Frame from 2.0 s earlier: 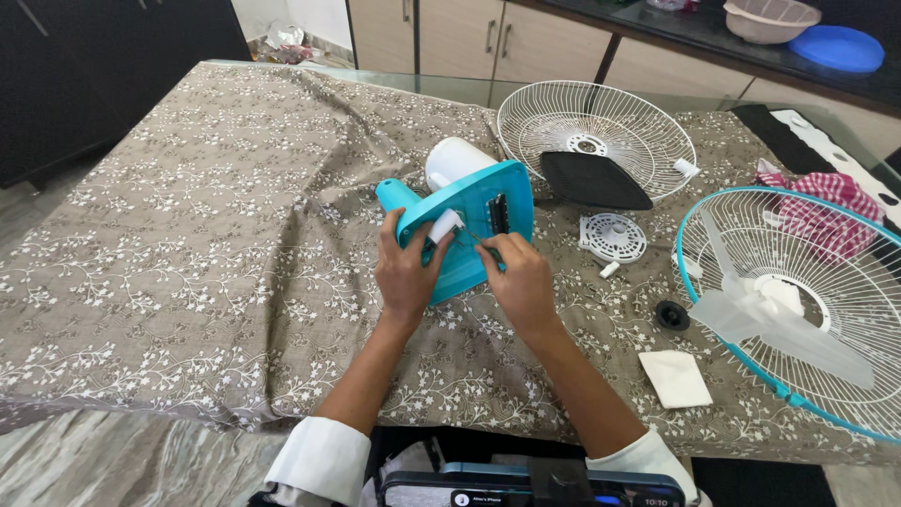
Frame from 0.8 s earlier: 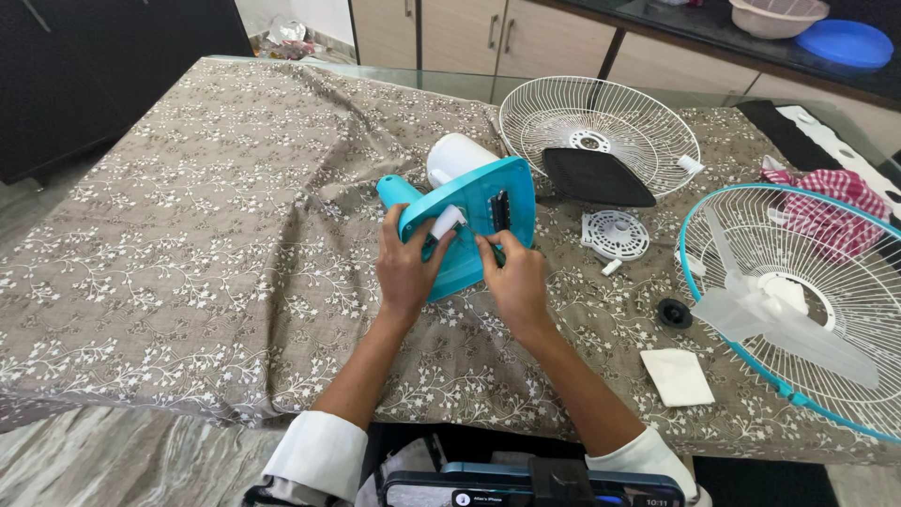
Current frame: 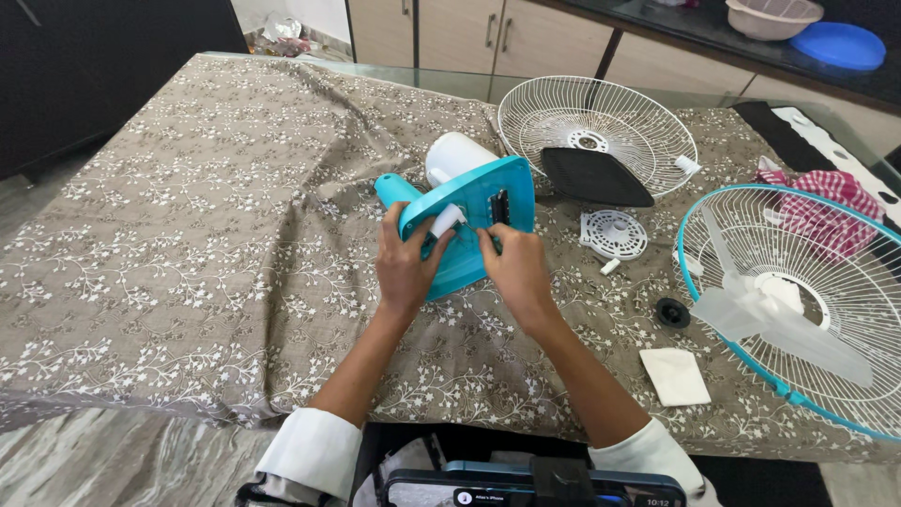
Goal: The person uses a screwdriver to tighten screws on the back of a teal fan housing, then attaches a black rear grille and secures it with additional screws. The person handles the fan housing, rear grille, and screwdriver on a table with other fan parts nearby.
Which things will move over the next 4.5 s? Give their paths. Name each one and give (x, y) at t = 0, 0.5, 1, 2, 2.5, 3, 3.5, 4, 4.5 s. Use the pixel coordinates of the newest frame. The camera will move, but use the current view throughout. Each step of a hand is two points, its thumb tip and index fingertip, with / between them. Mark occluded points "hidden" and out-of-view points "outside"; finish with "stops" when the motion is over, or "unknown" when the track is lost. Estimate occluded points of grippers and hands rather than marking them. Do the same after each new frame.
teal fan housing with white motor: (465, 223) (465, 222) (463, 218) (465, 217) (463, 219) (452, 208) (461, 189) (475, 205) (458, 193)
small green-handled screwdriver: (494, 242) (499, 239) (482, 232) (487, 243) (496, 244) (509, 241) (516, 234) (531, 227) (470, 262)
left hand: (452, 234)/(433, 217) (451, 233)/(433, 219) (440, 232)/(428, 217) (446, 237)/(433, 212) (439, 236)/(432, 216) (426, 227)/(395, 203) (421, 231)/(405, 224) (424, 236)/(415, 203) (396, 228)/(389, 205)
right hand: (480, 232)/(486, 235) (484, 228)/(490, 233) (483, 229)/(481, 229) (467, 243)/(481, 246) (478, 235)/(489, 244) (488, 233)/(500, 259) (501, 221)/(499, 234) (514, 213)/(519, 221) (446, 265)/(462, 261)

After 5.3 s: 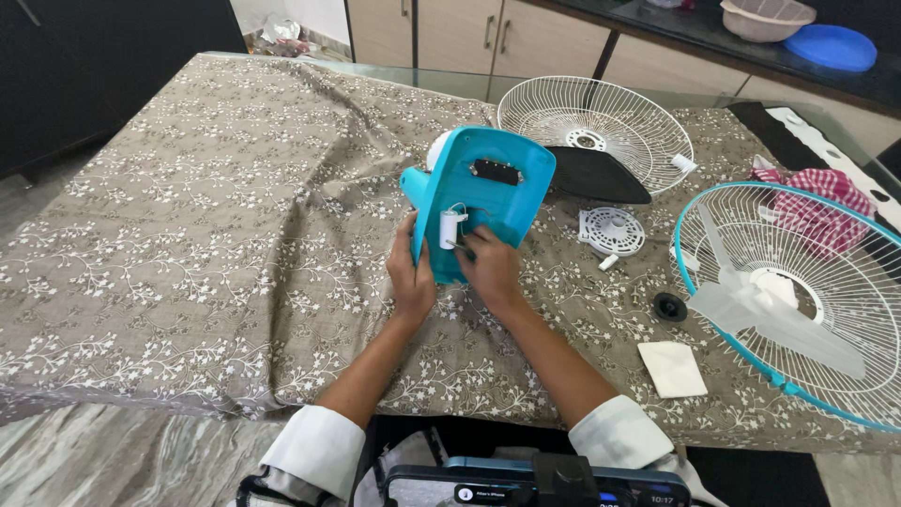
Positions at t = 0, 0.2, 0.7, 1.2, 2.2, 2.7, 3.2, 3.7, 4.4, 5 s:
teal fan housing with white motor: (476, 201) (481, 205) (474, 200) (469, 199) (474, 204) (399, 179) (429, 181) (446, 216) stops
small green-handled screwdriver: (463, 249) (470, 248) (488, 244) hidden hidden (490, 243) (502, 236) (505, 244) (586, 231) (605, 229)
left hand: (422, 240)/(416, 212) (427, 244)/(424, 214) (414, 238)/(409, 211) (407, 234)/(404, 211) (414, 238)/(412, 211) (344, 222)/(345, 220) (392, 221)/(381, 208) (397, 218)/(398, 220) (408, 226)/(410, 218) (391, 226)/(400, 246)
right hand: (456, 250)/(462, 241) (458, 254)/(460, 244) (473, 234)/(479, 231) (466, 246)/(457, 224) (466, 250)/(454, 234) (471, 236)/(477, 211) (492, 226)/(494, 207) (495, 255)/(496, 237) (570, 240)/(582, 238) (594, 229)/(607, 219)

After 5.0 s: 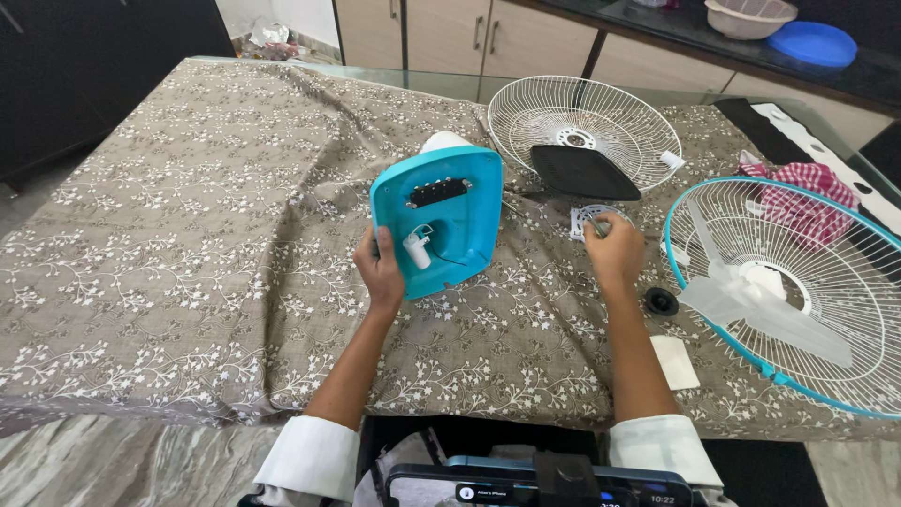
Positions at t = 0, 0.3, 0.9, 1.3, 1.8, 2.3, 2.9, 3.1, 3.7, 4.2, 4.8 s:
black vented cover plate: (584, 172) (584, 174) (586, 181) (609, 133) (549, 166) (467, 188) (447, 205) (449, 214) (452, 221) (443, 226) (441, 227)
small green-handled screwdriver: (595, 225) (584, 209) (598, 215) (639, 220) (563, 234) (529, 241) (521, 244) (517, 248) stops
left hand: (382, 227)/(392, 247) (380, 229)/(393, 244) (376, 226)/(389, 246) (376, 225)/(390, 242) (374, 228)/(392, 237) (421, 244)/(368, 203) (408, 234)/(401, 214) (403, 237)/(396, 210) (409, 238)/(392, 212) (397, 236)/(362, 201) (395, 232)/(364, 198)
right hand: (585, 226)/(597, 215) (589, 218)/(605, 182) (590, 213)/(597, 202) (633, 193)/(637, 196) (558, 209)/(563, 219) (507, 230)/(516, 233) (490, 242)/(502, 244) (488, 243)/(501, 230) (499, 231)/(501, 222) (495, 235)/(497, 217) (497, 234)/(502, 222)

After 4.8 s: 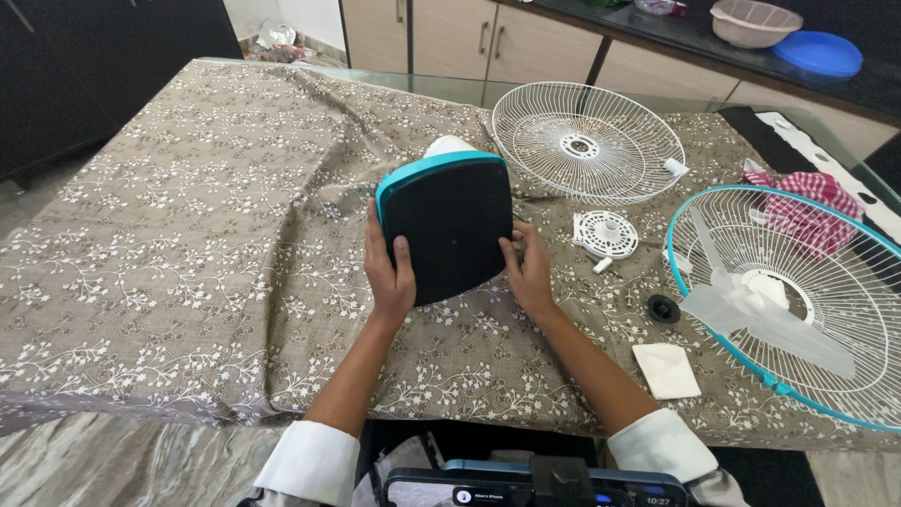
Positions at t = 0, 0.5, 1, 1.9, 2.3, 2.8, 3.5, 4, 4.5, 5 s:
black vented cover plate: (446, 231) (451, 224) (453, 222) (446, 228) (444, 228) (442, 229) (548, 167) (513, 216) (489, 246) (491, 209)
small green-handled screwdriver: (518, 248) (522, 248) (524, 249) (530, 246) (527, 248) (528, 245) (570, 238) (539, 255) (597, 240) (590, 229)
left hand: (400, 235)/(370, 201) (416, 239)/(374, 201) (409, 237)/(374, 200) (400, 236)/(373, 200) (400, 235)/(371, 200) (399, 234)/(365, 199) (478, 279)/(469, 253) (469, 266)/(464, 254) (435, 249)/(428, 238) (427, 264)/(393, 235)
right hand: (502, 239)/(507, 227) (501, 238)/(510, 225) (501, 239)/(508, 225) (503, 238)/(506, 225) (501, 240)/(506, 228) (504, 240)/(503, 233) (573, 212)/(568, 207) (539, 225)/(542, 207) (565, 226)/(575, 203) (561, 213)/(552, 212)

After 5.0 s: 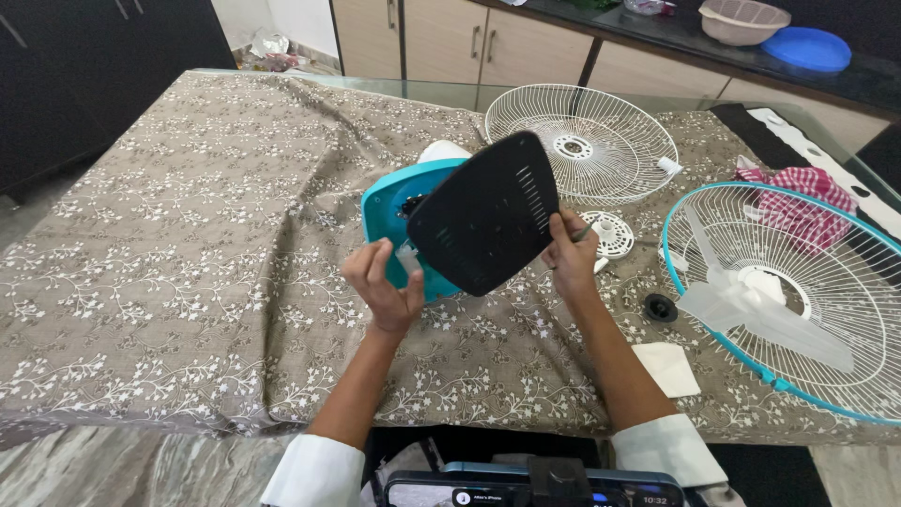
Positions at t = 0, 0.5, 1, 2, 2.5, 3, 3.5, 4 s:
teal fan housing with white motor: (427, 227) (432, 227) (433, 226) (431, 226) (436, 227) (456, 206) (467, 200) (467, 198)
black vented cover plate: (484, 213) (436, 226) (436, 233) (433, 233) (437, 234) (467, 206) (484, 198) (490, 196)
small green-handled screwdriver: (583, 231) (525, 249) (508, 265) (497, 261) (505, 258) (521, 245) (528, 241) (528, 241)
left hand: (421, 268)/(386, 241) (386, 241)/(354, 213) (387, 240)/(362, 208) (395, 238)/(357, 211) (389, 238)/(361, 207) (448, 261)/(389, 196) (454, 269)/(419, 207) (437, 259)/(426, 218)
right hand: (554, 215)/(544, 215) (494, 247)/(498, 243) (482, 264)/(491, 264) (474, 262)/(479, 233) (475, 267)/(483, 229) (500, 237)/(501, 230) (509, 234)/(508, 241) (510, 233)/(510, 244)

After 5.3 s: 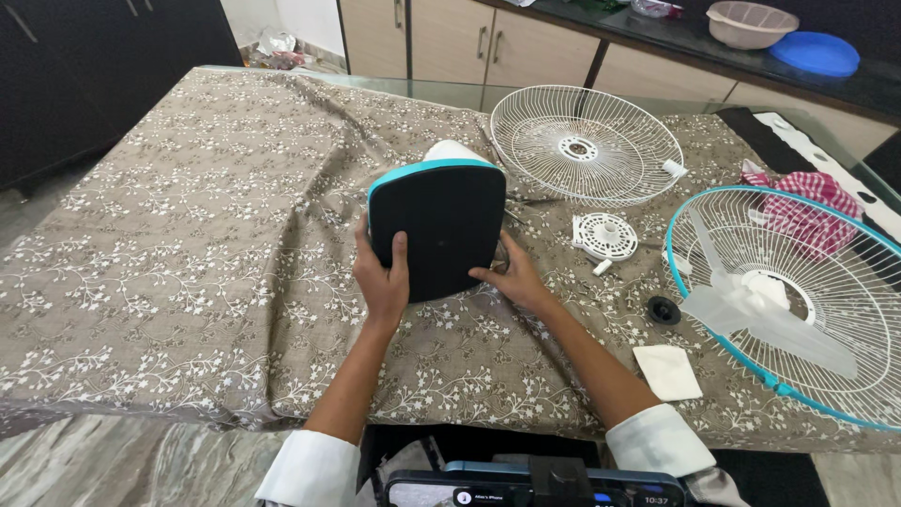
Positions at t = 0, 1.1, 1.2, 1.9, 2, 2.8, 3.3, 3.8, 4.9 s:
small green-handled screwdriver: (500, 263) (552, 246) (571, 245) (593, 259) (593, 257) (544, 180) (535, 181) (533, 174) (518, 194)
left hand: (400, 230)/(371, 209) (394, 234)/(379, 219) (394, 234)/(381, 221) (393, 234)/(382, 224) (394, 235)/(383, 225) (396, 234)/(384, 223) (396, 233)/(383, 223) (404, 232)/(388, 218) (425, 236)/(393, 225)
right hand: (470, 274)/(482, 228) (529, 255)/(538, 251) (548, 258)/(558, 253) (583, 287)/(585, 278) (581, 284)/(582, 277) (499, 182)/(497, 175) (494, 181)/(494, 175) (488, 178)/(491, 174) (518, 217)/(517, 186)

